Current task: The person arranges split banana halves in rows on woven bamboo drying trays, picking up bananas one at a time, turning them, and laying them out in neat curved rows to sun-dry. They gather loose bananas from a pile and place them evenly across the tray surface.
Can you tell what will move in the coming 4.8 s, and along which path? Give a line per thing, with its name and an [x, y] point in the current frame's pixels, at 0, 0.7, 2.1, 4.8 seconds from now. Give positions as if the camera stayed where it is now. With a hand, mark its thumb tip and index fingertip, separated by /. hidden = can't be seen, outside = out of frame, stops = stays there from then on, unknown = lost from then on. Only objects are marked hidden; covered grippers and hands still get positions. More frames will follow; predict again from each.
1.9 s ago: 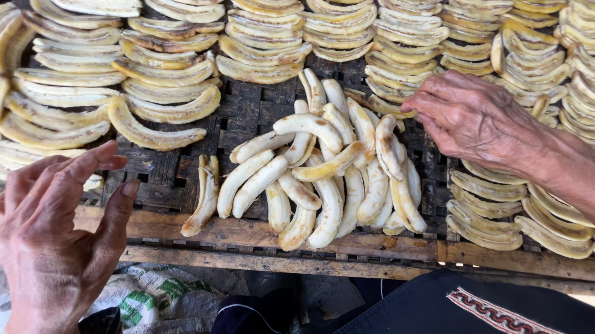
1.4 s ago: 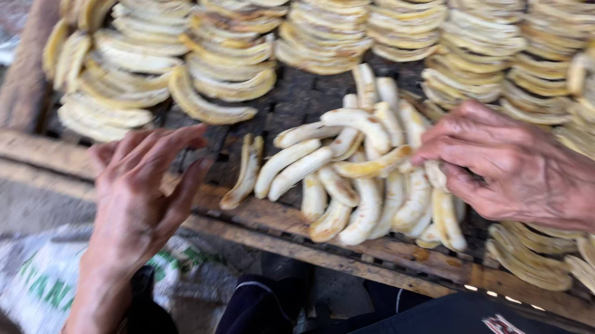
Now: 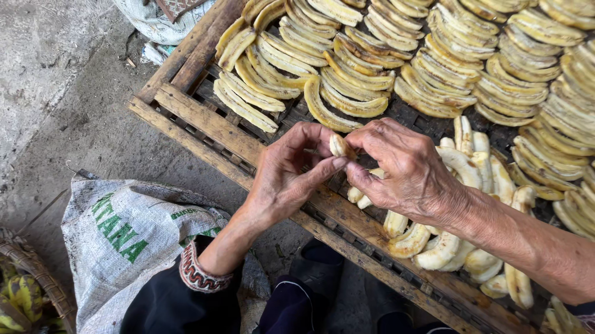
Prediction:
short browned banana half: [345, 148] [399, 136] [219, 84] hidden
short browned banana half: [336, 146] [258, 173] [193, 198] hidden
left hand: [342, 163]/[337, 141] [228, 140]/[249, 123] [168, 177]/[189, 158] [224, 127]/[213, 100]
right hand: [350, 167]/[351, 146] [410, 133]/[396, 119] [220, 60]/[227, 60] [252, 77]/[249, 72]

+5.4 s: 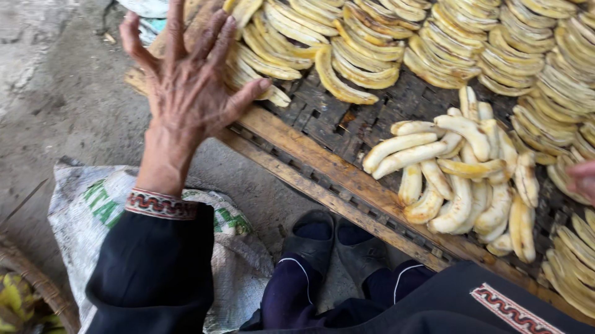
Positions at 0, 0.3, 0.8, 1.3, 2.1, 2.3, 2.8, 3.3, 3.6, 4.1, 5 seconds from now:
straight pale banana half: hidden hidden [423, 134] [426, 122] [431, 103] [439, 82] [434, 98] [354, 82] [324, 99] [316, 96] [326, 118]
flat brown-centred banana half: hidden hidden [420, 138] [422, 124] [426, 100] [422, 87] [409, 123] [280, 108] [276, 115] [281, 117] [297, 124]
left hand: [270, 79]/[230, 9] [264, 80]/[228, 23] [381, 146]/[394, 100] [424, 169]/[432, 125] [425, 113]/[415, 92] [427, 100]/[424, 95] [389, 102]/[405, 89] [261, 81]/[267, 57] [265, 94]/[261, 70] [265, 98]/[267, 69] [278, 104]/[288, 85]
right hand: [516, 186]/[509, 175] [584, 259]/[577, 244] [544, 197]/[522, 166] [543, 199]/[520, 160] [428, 137]/[423, 124] [435, 120]/[436, 110] [434, 108]/[426, 86] [370, 84]/[356, 57] [340, 100]/[345, 87] [325, 117]/[343, 107] [351, 113]/[351, 106]

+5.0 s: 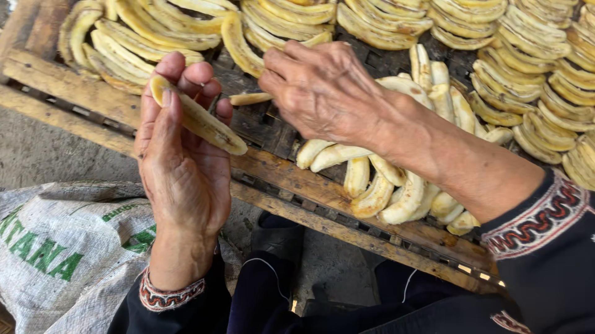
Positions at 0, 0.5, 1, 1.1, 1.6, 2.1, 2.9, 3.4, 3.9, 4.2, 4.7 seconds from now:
straight pale banana half: [253, 98] [396, 109] [397, 107] stops
flat brown-centred banana half: [198, 116] [346, 96] [313, 79] stops
long speckled banana half: [388, 165] [388, 165] [388, 165] [388, 165] [382, 153] [375, 139] [264, 38] [260, 82] [245, 79] [238, 75] [222, 67]
curved yellow banana half: [385, 168] [385, 168] [385, 168] [385, 168] [377, 156] [368, 142] [123, 91] [150, 103] [163, 98] [183, 96] [211, 109]
peeled banana with brown patch: [313, 151] [313, 151] [316, 142] [340, 111] [327, 94] stops
pale peeled banana: [339, 155] [339, 155] [338, 146] [358, 121] [344, 94] stops
left hand: [163, 95]/[176, 68] [347, 108]/[358, 75] [341, 163]/[340, 113] [336, 179]/[345, 134] [312, 158]/[316, 115] [352, 162]/[331, 99] [133, 91]/[119, 43] [170, 96]/[147, 54] [151, 84]/[155, 45] [154, 81]/[181, 38] [193, 113]/[214, 71]
right hand: [280, 90]/[278, 80] [418, 118]/[416, 95] [351, 151]/[335, 107] [367, 137]/[343, 95] [371, 168]/[346, 150] [349, 145]/[336, 108] [273, 11]/[271, 6] [290, 86]/[290, 83] [288, 111]/[277, 92] [249, 112]/[240, 81] [247, 144]/[227, 107]

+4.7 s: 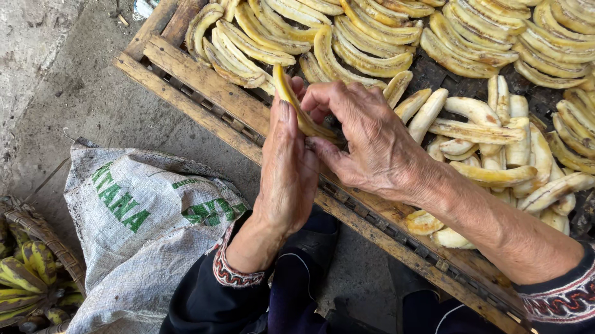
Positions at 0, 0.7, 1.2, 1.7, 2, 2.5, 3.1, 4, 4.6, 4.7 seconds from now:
curved yellow banana half: [297, 109] [311, 117] [307, 97] [302, 93] [312, 104] stops
curved pale banana half: [426, 224] [426, 224] [426, 224] [426, 224] [426, 224] [426, 224] [407, 217] [448, 147] [364, 109] [335, 100]
curved yellow-edged banana half: [422, 220] [422, 220] [422, 220] [422, 220] [422, 220] [422, 220] [403, 212] [435, 147] [224, 100] [216, 104]
left hand: [280, 111]/[299, 77] [297, 126]/[285, 102] [300, 117]/[288, 85] [298, 118]/[293, 91] [302, 120]/[291, 93] [380, 235]/[387, 191] [391, 235]/[392, 188] [442, 189]/[438, 146] [236, 101]/[237, 70] [220, 102]/[220, 71]
right hand: [316, 146]/[310, 110] [329, 141]/[334, 123] [332, 116]/[333, 98] [323, 123]/[324, 106] [347, 134]/[352, 124] [471, 223]/[432, 199] [429, 225]/[422, 203] [437, 175]/[455, 149] [379, 100]/[383, 70] [350, 97]/[351, 76]

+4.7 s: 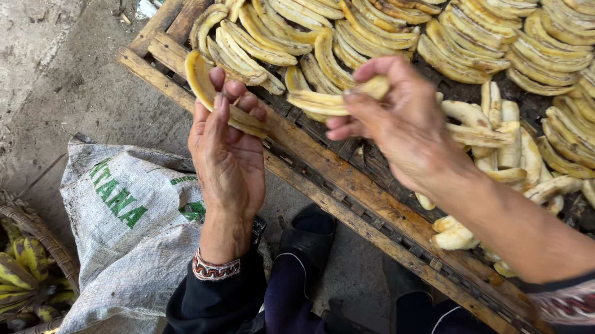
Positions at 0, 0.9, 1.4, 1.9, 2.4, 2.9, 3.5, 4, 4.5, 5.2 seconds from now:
flat brown-centred banana half: [388, 104] [388, 104] [388, 104] [388, 104] [388, 104] [386, 118] [327, 118] [341, 115] [350, 123] [362, 108]
curved pale banana half: [335, 100] [297, 120] [292, 109] [278, 100] stops
curved yellow-edged banana half: [218, 100] [208, 106] [224, 108] [269, 108] [299, 102] [333, 91] [309, 109] [319, 116] [332, 115] [345, 125]
peeled banana with brown patch: [404, 121] [404, 121] [404, 121] [404, 121] [404, 121] [404, 121] [383, 140] [394, 71] [319, 135] [325, 139]
pale peeled banana: [423, 124] [423, 124] [423, 124] [423, 124] [423, 124] [423, 124] [401, 146] [395, 96] [327, 166] [325, 170]
left hand: [222, 99]/[223, 69] [214, 108]/[209, 80] [221, 107]/[225, 74] [265, 113]/[271, 72] [288, 104]/[300, 71] [335, 103]/[346, 79] [323, 118]/[323, 90] [296, 110]/[325, 86] [328, 126]/[349, 95] [303, 139]/[337, 83]
right hand: [348, 98]/[350, 78] [320, 148]/[313, 122] [322, 139]/[311, 124] [475, 86]/[471, 75] [415, 95]/[401, 72] [401, 105]/[397, 95] [416, 151]/[390, 116] [384, 119]/[382, 76] [360, 145]/[363, 116] [350, 177]/[357, 129]

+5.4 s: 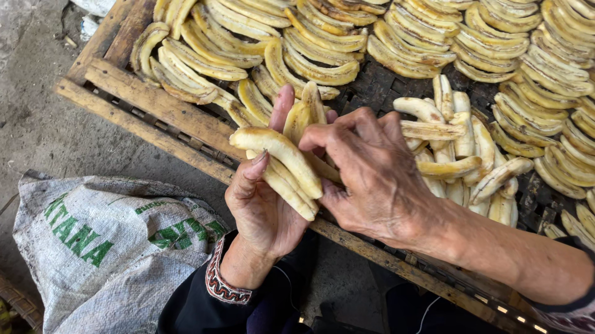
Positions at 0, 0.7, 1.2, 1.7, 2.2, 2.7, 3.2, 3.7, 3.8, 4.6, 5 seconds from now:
straight pale banana half: [430, 131] [430, 131] [430, 131] [430, 131] [398, 132] [593, 192] outside hidden hidden hidden hidden
flat brown-centred banana half: [315, 107] [300, 122] [302, 126] [296, 128] [299, 131] [314, 144] [337, 151] [337, 147] [351, 149] [341, 154] [342, 154]
curved yellow-edged banana half: [299, 130] [386, 73] [376, 74] [393, 83] stops
peeled banana with brown patch: [279, 156] [264, 152] [271, 153] [264, 154] [268, 156] [286, 165] [316, 170] [313, 165] [327, 166] [293, 157] [297, 156]
pale peeled banana: [286, 188] [276, 186] [282, 187] [277, 188] [281, 191] [296, 203] [326, 207] [321, 202] [333, 202] [318, 201] [321, 201]
curved white peeled banana: [421, 109] [421, 109] [423, 110] [424, 111] [400, 119] outside [589, 212] [589, 212] [589, 212] hidden hidden
yellow-streaked peeled banana: [502, 209] [502, 209] [502, 209] [502, 209] [502, 209] [502, 209] [502, 209] [567, 223] [590, 179] [321, 166] [322, 165]
left hand: [263, 158]/[291, 89] [246, 149]/[266, 87] [251, 152]/[271, 91] [248, 157]/[266, 93] [249, 160]/[269, 98] [258, 166]/[279, 107] [287, 172]/[301, 118] [292, 163]/[307, 107] [309, 164]/[324, 108] [296, 161]/[311, 128] [299, 164]/[313, 128]
right hand: [306, 191]/[303, 145] [411, 67]/[413, 66] [388, 91]/[388, 78] [418, 131]/[414, 101] [401, 136]/[385, 111] [587, 204]/[574, 173] [523, 263]/[473, 227] [518, 222]/[533, 189] [532, 196]/[551, 159] [427, 161]/[406, 135] [414, 159]/[404, 137]

